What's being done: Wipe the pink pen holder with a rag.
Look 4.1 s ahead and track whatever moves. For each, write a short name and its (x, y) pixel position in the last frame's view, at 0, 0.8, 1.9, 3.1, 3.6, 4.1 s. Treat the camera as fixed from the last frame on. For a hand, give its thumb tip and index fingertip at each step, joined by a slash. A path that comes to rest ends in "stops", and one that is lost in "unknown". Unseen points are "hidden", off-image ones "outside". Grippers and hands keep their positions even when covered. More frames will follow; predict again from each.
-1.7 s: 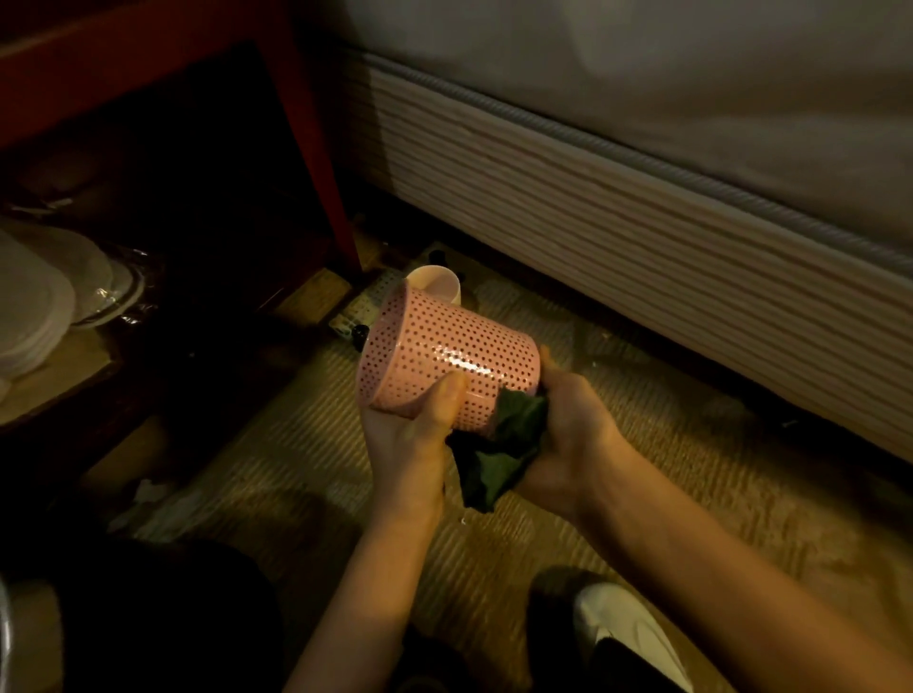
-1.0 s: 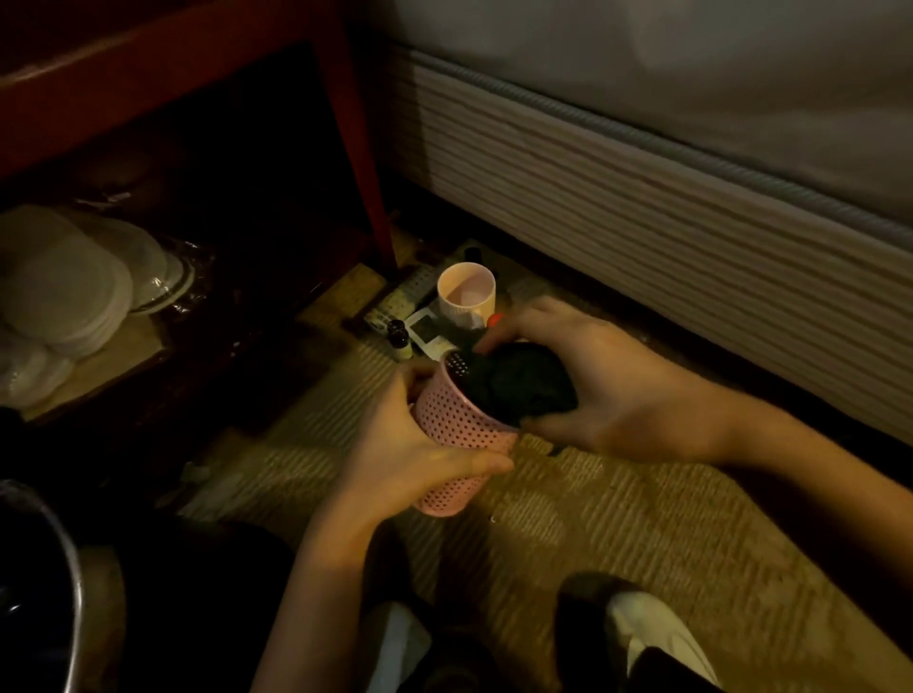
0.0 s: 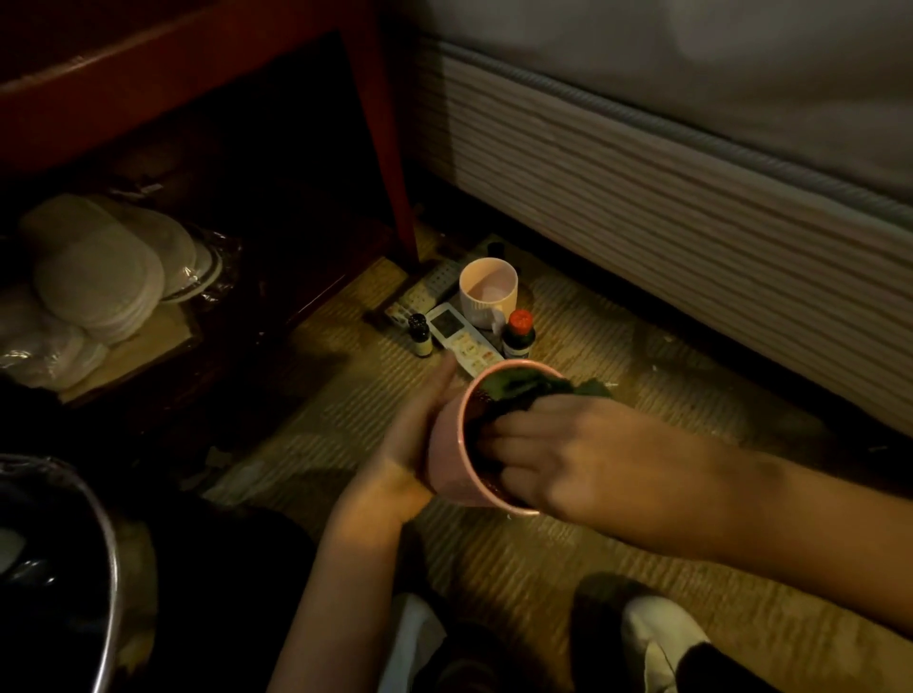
pink perforated pen holder: (478, 436) (492, 393) (492, 435) (311, 262) (199, 97) outside
dark green rag: (525, 390) (599, 381) (570, 519) (522, 177) outside outside
left hand: (458, 353)/(525, 403) (396, 348)/(472, 338) (466, 383)/(462, 341) (216, 277)/(270, 250) unknown
right hand: (524, 495)/(512, 492) (523, 443)/(483, 432) (507, 476)/(463, 397) (547, 105)/(473, 113) unknown

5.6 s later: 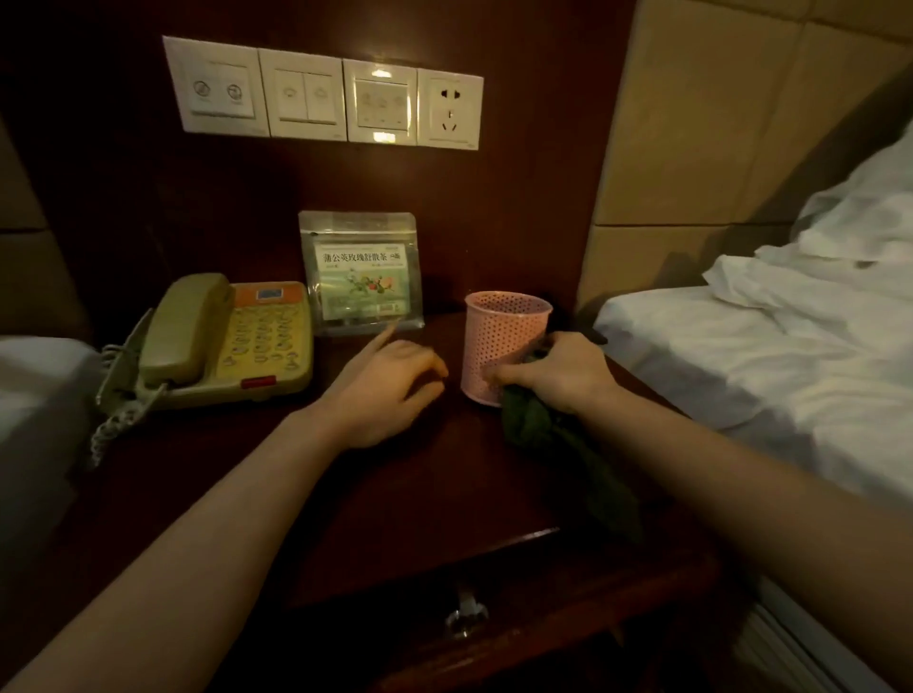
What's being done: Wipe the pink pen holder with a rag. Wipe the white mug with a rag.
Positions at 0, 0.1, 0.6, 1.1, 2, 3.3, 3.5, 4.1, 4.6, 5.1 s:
pink perforated pen holder: (502, 343) (489, 327) (442, 281) (446, 287) hidden hidden hidden hidden hidden hidden
dark green rag: (556, 443) (544, 423) (454, 347) (535, 460) outside outside outside outside outside outside
left hand: (444, 378)/(452, 370) (436, 386)/(444, 374) (446, 377)/(448, 363) (455, 385)/(453, 382) outside outside outside outside outside outside
right hand: (481, 370)/(518, 362) (470, 357)/(510, 346) (451, 303)/(466, 312) (506, 395)/(526, 415) outside outside outside outside outside outside

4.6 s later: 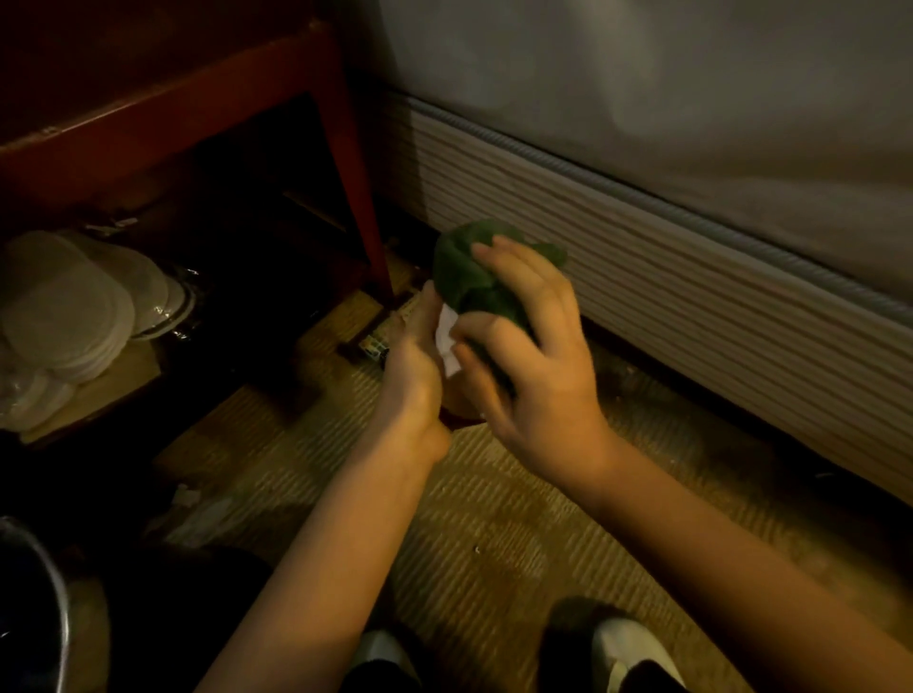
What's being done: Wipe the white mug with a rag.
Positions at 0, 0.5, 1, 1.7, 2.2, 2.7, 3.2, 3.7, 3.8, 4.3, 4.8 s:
dark green rag: (482, 274) (542, 422) (551, 421) (531, 282) (542, 273) (541, 317) (529, 297) (521, 297) (527, 298) (519, 290) (521, 304)
white ribbed mug: (454, 350) (532, 334) (511, 343) (474, 348) (459, 346) (487, 357) (493, 364) (471, 372) (474, 368) (488, 365) (478, 354)
left hand: (445, 285)/(456, 294) (520, 270)/(404, 187) (468, 275)/(415, 234) (432, 278)/(456, 316) (408, 286)/(447, 324) (414, 290)/(434, 313) (429, 289)/(511, 318) (387, 285)/(454, 269) (387, 283)/(451, 274) (430, 267)/(477, 281) (486, 332)/(497, 312)
right hand: (457, 325)/(455, 313) (550, 279)/(521, 296) (563, 277)/(502, 275) (528, 298)/(528, 249) (489, 323)/(511, 255) (553, 289)/(502, 308) (557, 301)/(519, 287) (544, 284)/(490, 313) (563, 287)/(509, 291) (557, 282)/(504, 278) (539, 286)/(511, 323)

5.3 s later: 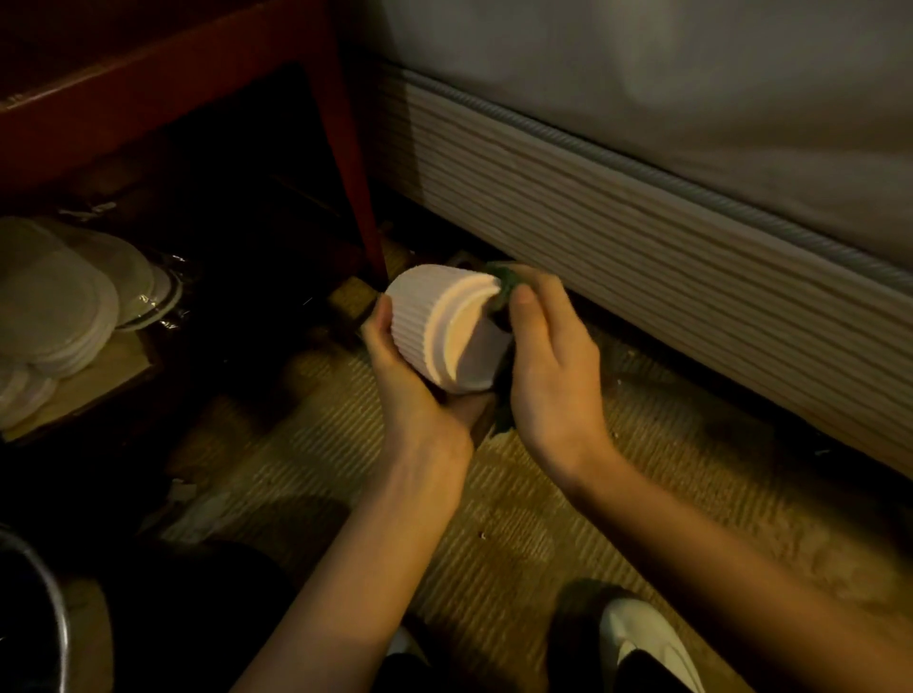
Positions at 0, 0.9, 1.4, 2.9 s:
dark green rag: (502, 293) (506, 407) (530, 280) (541, 440)
white ribbed mug: (448, 327) (490, 315) (486, 355) (479, 388)
left hand: (400, 292)/(466, 292) (499, 321)/(468, 288) (460, 284)/(502, 321) (528, 398)/(439, 257)
right hand: (519, 285)/(490, 273) (533, 314)/(513, 300) (534, 296)/(516, 286) (490, 363)/(484, 348)

